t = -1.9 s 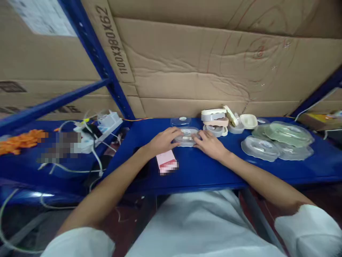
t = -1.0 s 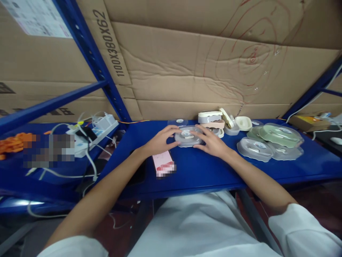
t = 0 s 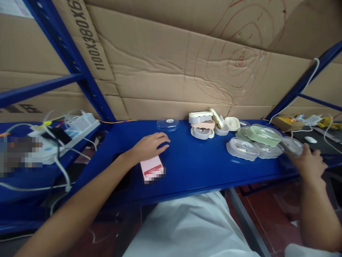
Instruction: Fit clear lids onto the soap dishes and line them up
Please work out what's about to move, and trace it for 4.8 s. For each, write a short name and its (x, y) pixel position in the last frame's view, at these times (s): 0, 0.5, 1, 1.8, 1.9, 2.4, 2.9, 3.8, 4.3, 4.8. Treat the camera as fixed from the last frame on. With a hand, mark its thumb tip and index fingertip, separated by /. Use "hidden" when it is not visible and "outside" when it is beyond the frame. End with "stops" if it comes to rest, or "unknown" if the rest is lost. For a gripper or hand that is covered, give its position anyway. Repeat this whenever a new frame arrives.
grey slotted soap dish: (201, 133) (198, 132) (189, 137) (172, 139) (171, 139) (178, 142) (178, 143) (177, 143) (180, 137) (179, 145)
cream soap dish base: (211, 134) hidden hidden (190, 145) (186, 145) (177, 152) (176, 153) hidden hidden hidden
peach slotted soap dish: (203, 125) (203, 125) (199, 126) (200, 135) stops
left hand: (168, 146)/(170, 144) (167, 145)/(169, 143) (169, 149)/(177, 137) (166, 145)/(162, 143) (165, 143)/(163, 142) (171, 153)/(172, 148) (170, 153)/(174, 147) (169, 154)/(173, 149) (171, 146)/(175, 140) (170, 153)/(174, 147)
right hand: (289, 141)/(299, 141) (197, 138)/(195, 132) (199, 140)/(190, 133) (187, 150)/(186, 138) (189, 150)/(184, 140) (187, 151)/(182, 138) (186, 154)/(182, 141) (187, 152)/(182, 144) (189, 149)/(183, 139) (193, 144)/(186, 135)

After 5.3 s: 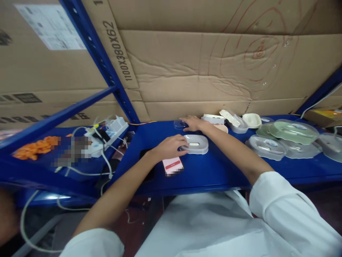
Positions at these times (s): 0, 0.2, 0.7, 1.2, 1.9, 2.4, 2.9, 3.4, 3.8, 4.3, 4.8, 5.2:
grey slotted soap dish: (195, 144) (192, 142) (180, 136) (174, 129) (169, 125) stops
clear lid: (182, 124) (183, 125) (180, 132) (174, 126) (169, 122) stops
peach slotted soap dish: (221, 128) (221, 128) (221, 128) (205, 134) (205, 139) (190, 140) (187, 142) (185, 130) (188, 133) (186, 138) stops
cream soap dish base: hidden hidden hidden hidden (210, 117) (207, 116) (209, 119) (211, 127) (186, 144) stops
grey slotted soap dish: (213, 120) (213, 120) (213, 120) (213, 120) (204, 126) (193, 123) stops
left hand: (187, 151)/(188, 149) (185, 148)/(186, 146) (176, 138)/(179, 127) (169, 133)/(171, 125) (180, 138)/(184, 129) (184, 146)/(185, 143) (184, 148)/(183, 145) (180, 132)/(178, 136) (181, 136)/(181, 136) (183, 149)/(183, 143) (181, 147)/(182, 143) (180, 146)/(180, 144)
right hand: (183, 130)/(178, 120) (183, 132)/(181, 122) (180, 138)/(176, 128) (202, 127)/(201, 116) (200, 142)/(203, 140) (209, 126)/(204, 119) (215, 127)/(212, 120) (213, 129)/(211, 126) (198, 148)/(193, 146) (200, 143)/(191, 138) (196, 144)/(189, 141) (196, 143)/(189, 135)

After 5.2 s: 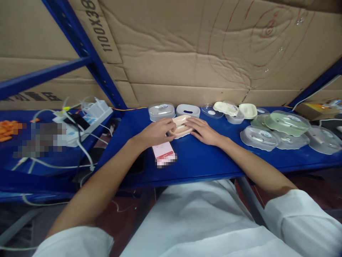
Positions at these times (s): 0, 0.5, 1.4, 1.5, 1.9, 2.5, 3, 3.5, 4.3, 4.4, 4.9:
grey slotted soap dish: (161, 113) (161, 113) (161, 113) (161, 113) (161, 113) (161, 113) (161, 113) (161, 113) (161, 113) (161, 113) (153, 109)
clear lid: (161, 110) (161, 110) (161, 110) (161, 110) (161, 110) (161, 110) (161, 110) (161, 110) (161, 110) (161, 110) (153, 105)
peach slotted soap dish: (181, 126) (181, 125) (182, 126) (183, 127) (187, 133) (186, 133) (184, 130) (180, 128) (174, 120) (173, 120) (179, 112)
clear lid: (212, 112) (212, 112) (209, 111) (210, 112) (199, 123) (185, 129) (184, 127) (180, 125) (174, 117) (173, 117) (179, 109)
grey slotted soap dish: (188, 111) (188, 111) (188, 111) (188, 111) (188, 111) (188, 111) (188, 111) (188, 111) (206, 119) (205, 120) (203, 117)
left hand: (174, 136)/(174, 134) (174, 132)/(173, 130) (176, 135)/(173, 133) (176, 136)/(172, 134) (178, 139)/(181, 125) (180, 139)/(182, 126) (182, 140)/(179, 128) (177, 136)/(177, 122) (168, 122)/(163, 107) (165, 119)/(160, 108) (165, 121)/(162, 108)
right hand: (191, 133)/(183, 125) (191, 130)/(185, 122) (206, 117)/(207, 109) (210, 116)/(210, 112) (210, 105)/(207, 108) (192, 128)/(186, 120) (188, 140)/(184, 121) (196, 122)/(189, 118) (188, 131)/(182, 121) (186, 134)/(180, 125) (197, 123)/(198, 113)

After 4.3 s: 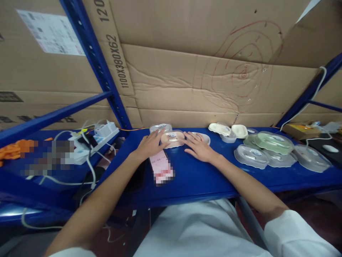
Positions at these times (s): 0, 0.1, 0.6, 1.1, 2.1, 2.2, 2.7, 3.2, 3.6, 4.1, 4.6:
peach slotted soap dish: (173, 139) (172, 140) (178, 132) stops
clear lid: (173, 136) (172, 137) (178, 129) stops
grey slotted soap dish: (201, 138) (200, 139) (199, 137) (191, 145) (183, 147) (184, 145) (183, 143) (185, 144) (185, 147) (183, 149) (182, 147)
cream soap dish base: (220, 128) (220, 128) (220, 128) (219, 129) (203, 142) (204, 142) (203, 145) (194, 151) (185, 158) (184, 157) hidden
clear lid: hidden hidden hidden hidden (205, 139) (207, 138) (203, 133) (205, 133) stops
left hand: (168, 141)/(164, 128) (166, 139)/(162, 129) (166, 140)/(164, 129) (177, 152)/(180, 142) (177, 154)/(179, 151) (177, 150)/(178, 148) (178, 148)/(177, 146) (179, 150)/(178, 147) (179, 153)/(180, 151) (177, 157)/(178, 153) (174, 155)/(177, 152)
right hand: (185, 149)/(180, 140) (183, 152)/(178, 143) (194, 142)/(195, 133) (211, 135)/(211, 127) (203, 140)/(200, 134) (206, 136)/(202, 133) (207, 136)/(204, 130) (201, 134)/(198, 129) (192, 140)/(190, 133) (189, 160)/(182, 150) (189, 156)/(181, 149)

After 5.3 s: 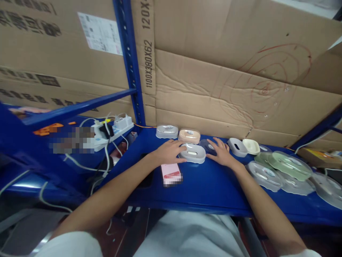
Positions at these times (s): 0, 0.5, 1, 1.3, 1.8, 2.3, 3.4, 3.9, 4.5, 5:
clear lid: (209, 146) (208, 146) (193, 154) stops
left hand: (185, 160)/(185, 151) (185, 162)/(187, 147) (185, 163)/(191, 140) (186, 163)/(190, 145) stops
right hand: (206, 153)/(206, 140) (205, 152)/(205, 141) (195, 161)/(192, 147) (194, 163)/(190, 148) (192, 166)/(189, 149) (193, 167)/(190, 147) (194, 164)/(190, 147) stops

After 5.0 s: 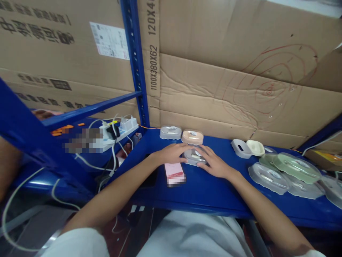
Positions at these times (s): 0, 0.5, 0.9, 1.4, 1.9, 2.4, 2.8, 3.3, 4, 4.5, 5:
grey slotted soap dish: (195, 157) (197, 159) (195, 158) (203, 158) (211, 147) (212, 142) stops
clear lid: (196, 154) (197, 156) (196, 155) (204, 155) (211, 144) (213, 140) stops
grey slotted soap dish: (241, 148) (241, 148) (241, 148) (241, 148) (241, 148) (241, 148) (241, 148) (238, 151) (206, 158) (199, 156) (198, 156)
cream soap dish base: (255, 148) (255, 148) (255, 148) (255, 148) (255, 148) (255, 148) (255, 148) (255, 148) (255, 148) (255, 148) (236, 159)
left hand: (187, 162)/(195, 148) (187, 164)/(195, 148) (187, 164)/(193, 149) (187, 156)/(192, 144) (177, 137)/(180, 134) (178, 140)/(181, 138) (180, 142)/(181, 140) (181, 144)/(183, 143) (191, 163)/(197, 158) (191, 165)/(189, 157) (191, 163)/(192, 158)
right hand: (198, 165)/(195, 149) (199, 165)/(195, 149) (200, 167)/(195, 152) (205, 168)/(201, 152) (212, 152)/(212, 141) (216, 148)/(214, 139) (220, 145)/(219, 137) (231, 151)/(235, 151) (232, 145)/(237, 141) (236, 147)/(245, 145) (228, 155)/(232, 153)

